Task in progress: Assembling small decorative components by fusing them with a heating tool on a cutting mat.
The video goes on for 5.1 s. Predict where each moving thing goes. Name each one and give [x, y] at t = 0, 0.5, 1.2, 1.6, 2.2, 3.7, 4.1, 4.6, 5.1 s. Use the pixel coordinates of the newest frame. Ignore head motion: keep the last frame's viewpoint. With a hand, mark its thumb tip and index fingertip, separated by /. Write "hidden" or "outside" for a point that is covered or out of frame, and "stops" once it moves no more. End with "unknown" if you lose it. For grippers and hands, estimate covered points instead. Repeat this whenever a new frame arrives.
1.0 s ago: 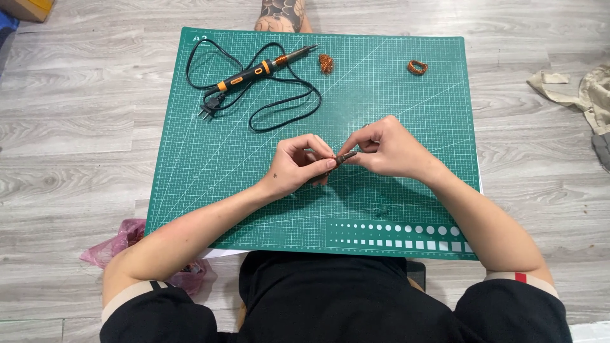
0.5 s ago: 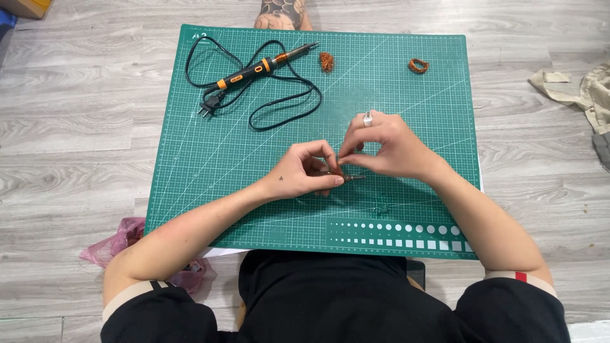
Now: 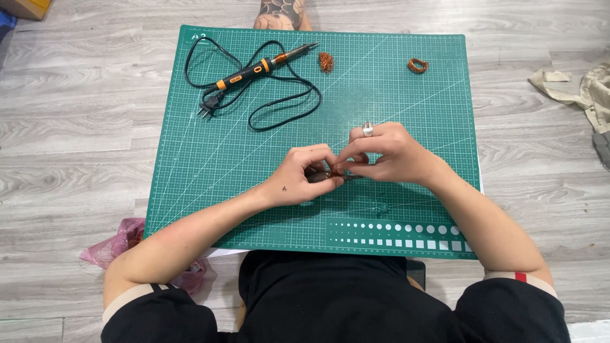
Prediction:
dark metal rod tool: [331, 176] [323, 155] [324, 144] [317, 134] [316, 133] [331, 168] [335, 179] [326, 159] [323, 153]
thin copper wire coil: [336, 171] [334, 152] [326, 143] [319, 132] [318, 131] [334, 166] [337, 176] [329, 158] [325, 153]
left hand: [339, 178]/[338, 172] [327, 152]/[329, 150] [320, 145]/[323, 141] [313, 135]/[316, 132] [314, 134]/[314, 133] [330, 166]/[333, 161] [333, 177]/[336, 168] [331, 164]/[331, 152] [327, 158]/[327, 146]
right hand: [342, 162]/[340, 165] [347, 149]/[342, 154] [342, 156]/[334, 156] [337, 163]/[326, 150] [342, 147]/[328, 142] [340, 152]/[339, 150] [334, 157]/[343, 157] [337, 155]/[343, 158] [340, 150]/[331, 151]

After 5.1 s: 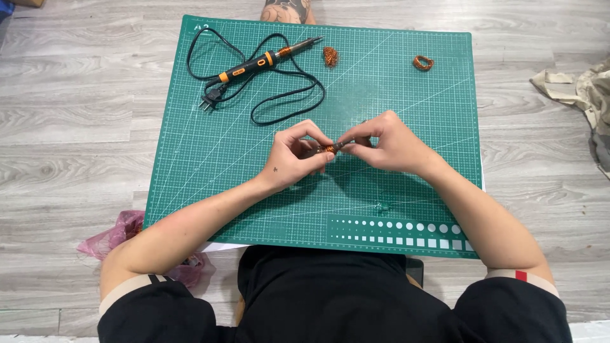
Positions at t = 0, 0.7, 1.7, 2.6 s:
dark metal rod tool: [328, 149] [330, 158] [331, 157] [333, 177]
thin copper wire coil: [330, 149] [333, 158] [334, 157] [341, 178]
left hand: [331, 154]/[333, 142] [334, 164]/[336, 152] [334, 166]/[329, 141] [341, 186]/[342, 175]
right hand: [346, 146]/[337, 146] [339, 150]/[336, 149] [339, 146]/[337, 147] [339, 169]/[360, 159]

